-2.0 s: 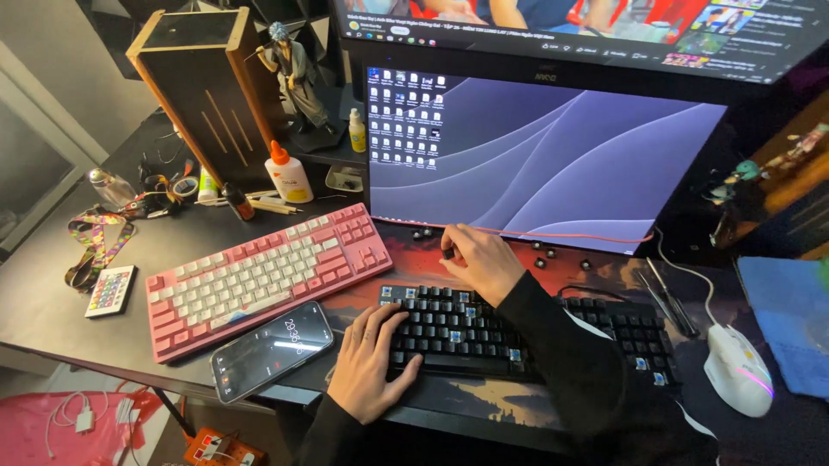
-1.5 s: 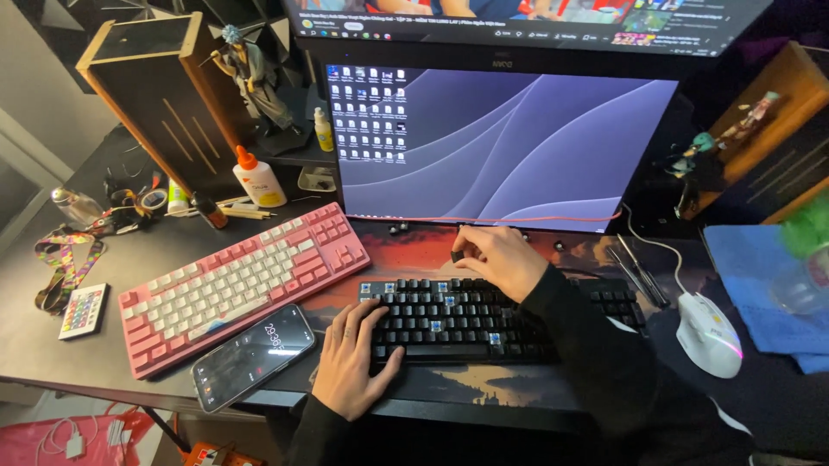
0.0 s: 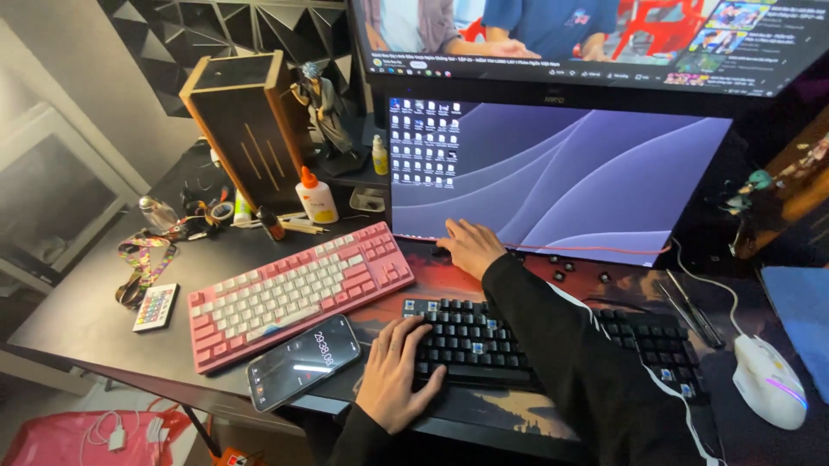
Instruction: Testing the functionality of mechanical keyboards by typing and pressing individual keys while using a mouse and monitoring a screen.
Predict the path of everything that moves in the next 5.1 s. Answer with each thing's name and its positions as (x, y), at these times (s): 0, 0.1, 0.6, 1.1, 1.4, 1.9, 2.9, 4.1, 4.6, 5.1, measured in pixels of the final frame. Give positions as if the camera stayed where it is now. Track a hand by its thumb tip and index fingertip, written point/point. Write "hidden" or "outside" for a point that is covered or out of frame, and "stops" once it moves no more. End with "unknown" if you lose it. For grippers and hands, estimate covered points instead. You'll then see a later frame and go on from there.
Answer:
black keycap: (442, 250) (445, 248) (475, 278) (473, 281) (440, 290) (431, 303) stops
black keycap: hidden hidden hidden hidden hidden hidden (428, 244) (414, 252) (410, 249) (407, 279)
left hand: (444, 368)/(428, 328) (442, 368)/(428, 328) (442, 366)/(428, 327) (443, 367)/(428, 327) (443, 367)/(428, 327) (442, 367)/(427, 326) (440, 369)/(426, 329) (438, 367)/(425, 328) (411, 352)/(409, 332) (403, 347)/(402, 331)
right hand: (460, 241)/(438, 243) (455, 249)/(446, 245) (473, 289)/(477, 273) (465, 288)/(459, 283) (436, 295)/(428, 290) (429, 308)/(433, 304) (432, 246)/(428, 239) (417, 262)/(409, 246) (404, 257)/(409, 249) (408, 291)/(399, 277)

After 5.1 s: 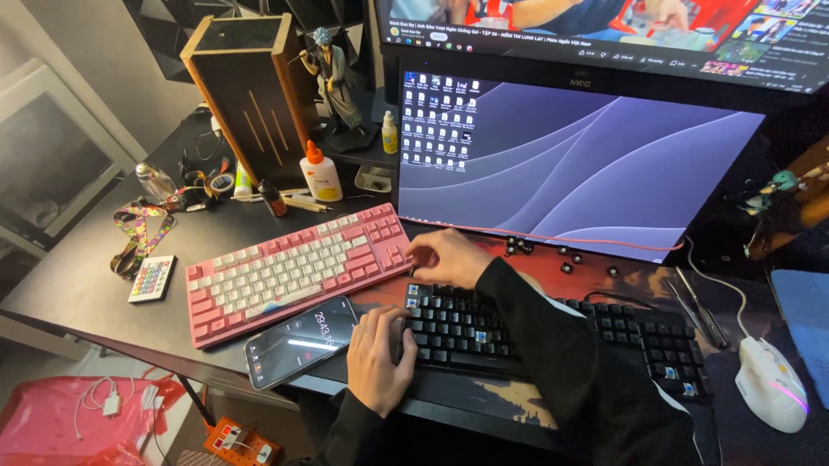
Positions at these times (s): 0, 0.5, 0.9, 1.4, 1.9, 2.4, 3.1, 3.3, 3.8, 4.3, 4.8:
black keycap: (414, 263) (412, 284) stops
black keycap: hidden hidden hidden (510, 248) (464, 299) (438, 341) (445, 344) (476, 332) stops
left hand: (408, 331)/(407, 316) (410, 333)/(406, 314) (413, 335)/(407, 314) (416, 335)/(409, 314) (422, 338)/(414, 321) (432, 350)/(438, 333) (449, 358)/(441, 337) (444, 349)/(439, 327) (414, 336)/(415, 323) stops
right hand: (414, 275)/(404, 260) (412, 288)/(400, 278) (406, 291)/(396, 275) (522, 239)/(511, 248) (468, 312)/(452, 298) (438, 361)/(416, 335) (456, 359)/(448, 343) (476, 333)/(474, 325) (485, 341)/(480, 331) (519, 263)/(519, 267) (511, 260)/(500, 237)

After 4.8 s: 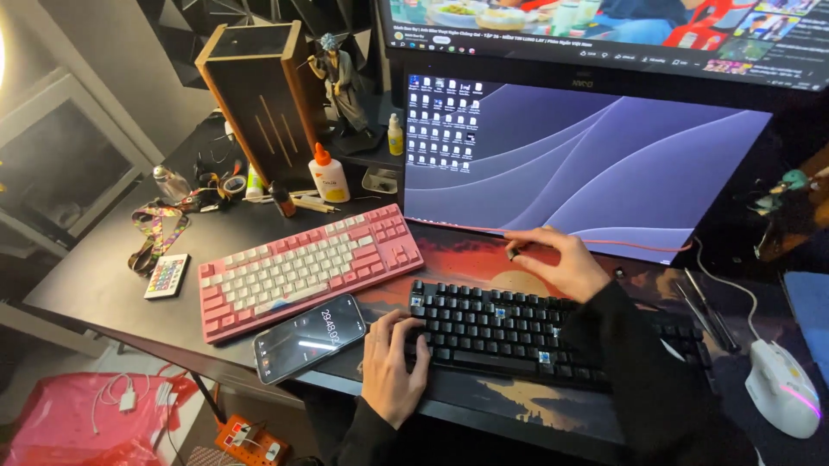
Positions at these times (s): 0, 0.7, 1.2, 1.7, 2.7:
black keycap: (513, 252) (501, 293) (498, 302) (502, 307) (501, 310)
right hand: (516, 259)/(505, 236) (499, 306)/(487, 270) (496, 307)/(483, 297) (502, 316)/(498, 304) (521, 251)/(533, 239)

